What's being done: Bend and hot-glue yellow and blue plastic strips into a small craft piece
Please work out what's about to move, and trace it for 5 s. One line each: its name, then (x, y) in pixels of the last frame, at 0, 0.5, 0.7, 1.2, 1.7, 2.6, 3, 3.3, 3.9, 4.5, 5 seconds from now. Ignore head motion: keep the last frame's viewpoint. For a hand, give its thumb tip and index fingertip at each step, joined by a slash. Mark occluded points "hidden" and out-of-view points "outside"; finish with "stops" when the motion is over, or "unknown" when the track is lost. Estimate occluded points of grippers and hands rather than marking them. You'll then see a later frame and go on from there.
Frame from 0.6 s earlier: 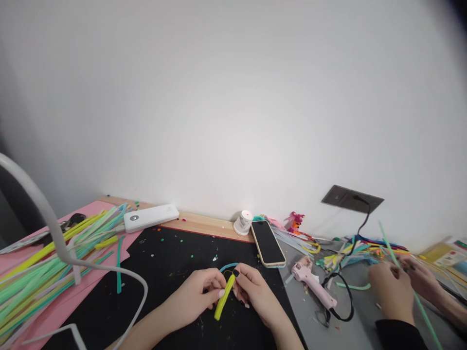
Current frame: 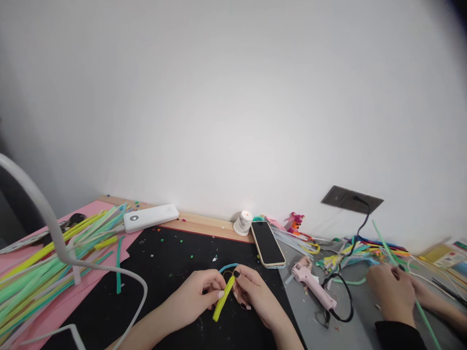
folded yellow pipe cleaner: (223, 297) (224, 298) (225, 285) (235, 259) (225, 258) (218, 260) (220, 269) (224, 277) (223, 280) stops
left hand: (223, 295)/(228, 296) (226, 294)/(227, 294) (225, 277)/(225, 285) (221, 268)/(226, 269) (223, 264)/(228, 263) (218, 259)/(223, 261) (223, 269)/(227, 269) (226, 277)/(233, 275) (225, 279)/(230, 270) stops
right hand: (233, 272)/(234, 287) (233, 274)/(237, 286) (238, 267)/(241, 279) (251, 259)/(248, 269) (242, 267)/(237, 278) (230, 273)/(226, 286) (231, 271)/(228, 277) (225, 276)/(220, 282) (225, 277)/(220, 277) (226, 278)/(221, 278) (224, 278)/(224, 273)

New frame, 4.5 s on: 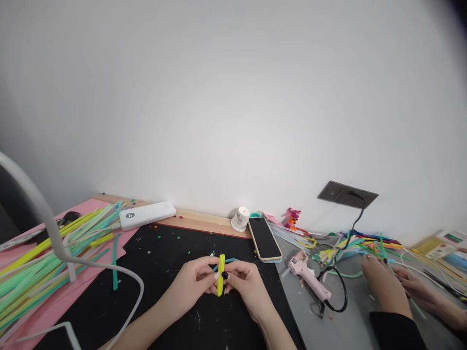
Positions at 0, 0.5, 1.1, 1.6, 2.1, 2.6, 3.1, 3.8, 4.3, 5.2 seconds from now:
folded yellow pipe cleaner: (221, 275) (220, 275) (220, 279) (221, 282) (220, 284) (219, 277) (220, 274) (224, 271) stops
left hand: (223, 273)/(225, 263) (221, 272)/(227, 262) (222, 273)/(226, 280) (222, 279)/(228, 278) (221, 277)/(222, 285) (221, 272)/(219, 282) (222, 273)/(223, 281) (224, 273)/(226, 276) (222, 271)/(226, 270) (222, 274)/(221, 280)
right hand: (222, 272)/(217, 272) (221, 272)/(221, 267) (223, 276)/(221, 273) (220, 279)/(223, 278) (220, 280)/(222, 282) (219, 296)/(221, 277) (219, 281)/(221, 282) (225, 267)/(227, 276) (226, 264)/(223, 266) (226, 262)/(226, 270)

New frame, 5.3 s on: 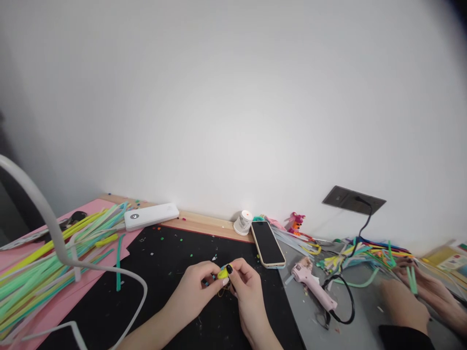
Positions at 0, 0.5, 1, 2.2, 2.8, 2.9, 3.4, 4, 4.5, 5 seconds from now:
left hand: (223, 278)/(223, 286) (226, 277)/(225, 282) (220, 274)/(222, 276) (219, 276)/(219, 287) (221, 278)/(217, 291) (221, 278)/(218, 291) (224, 280)/(225, 288) (220, 282)/(220, 299) stops
right hand: (228, 266)/(228, 274) (230, 263)/(228, 271) (235, 261)/(235, 274) (226, 268)/(228, 273) (226, 270)/(229, 274) (227, 270)/(229, 273) (225, 274)/(228, 276) (223, 278)/(226, 283) (222, 280)/(226, 280) (224, 277)/(228, 282)

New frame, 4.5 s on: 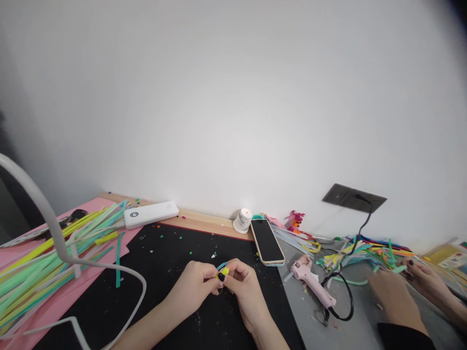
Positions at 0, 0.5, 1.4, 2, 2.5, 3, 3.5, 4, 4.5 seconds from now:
left hand: (218, 279)/(217, 295) (221, 280)/(218, 297) (218, 280)/(217, 296) (219, 273)/(218, 288) (217, 273)/(218, 288) (221, 275)/(225, 274) (220, 274)/(223, 286) (218, 277)/(226, 265) (221, 276)/(223, 283)
right hand: (220, 277)/(224, 277) (222, 274)/(226, 280) (220, 275)/(223, 282) (228, 264)/(229, 270) (230, 263)/(232, 282) (230, 264)/(232, 282) (227, 267)/(232, 285) (229, 266)/(231, 284) (226, 269)/(229, 287)

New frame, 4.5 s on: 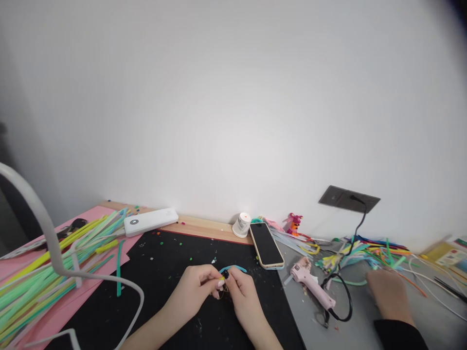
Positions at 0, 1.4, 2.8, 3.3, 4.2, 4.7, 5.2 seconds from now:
folded yellow pipe cleaner: (222, 281) (221, 278) (228, 271) stops
long blue pipe cleaner: hidden hidden (116, 219) (116, 219) (122, 213) (128, 202) (145, 193)
left hand: (221, 281)/(223, 288) (224, 280)/(226, 276) (132, 234)/(137, 228) unknown
right hand: (226, 274)/(230, 292) (227, 271)/(231, 289) (240, 268)/(235, 272) (241, 263)/(237, 275) (239, 269)/(236, 281) stops

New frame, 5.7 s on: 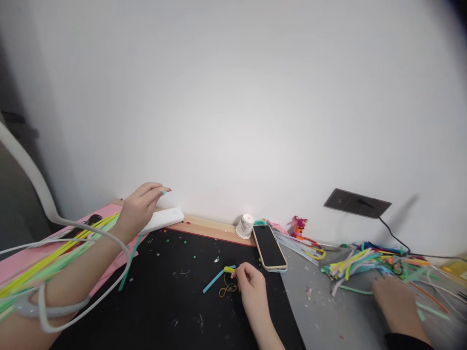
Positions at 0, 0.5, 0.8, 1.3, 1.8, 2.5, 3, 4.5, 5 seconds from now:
long blue pipe cleaner: (163, 193) (196, 202) (219, 251) (234, 260) (242, 252) (243, 250) (243, 250) (250, 259) (251, 260)
left hand: (160, 193)/(171, 194) (178, 197)/(188, 200) (197, 220)/(202, 224) (201, 233)/(204, 235) (209, 253)/(219, 254) (217, 265)/(222, 274) (217, 264)/(221, 275) (220, 287)/(207, 309) (210, 265)/(219, 261)
right hand: (238, 265)/(234, 280) (232, 266)/(225, 273) (232, 267)/(222, 258) (229, 269)/(225, 278) (234, 264)/(235, 266) (235, 262)/(235, 266) (236, 264)/(234, 263) (249, 258)/(245, 265) (248, 261)/(247, 255)

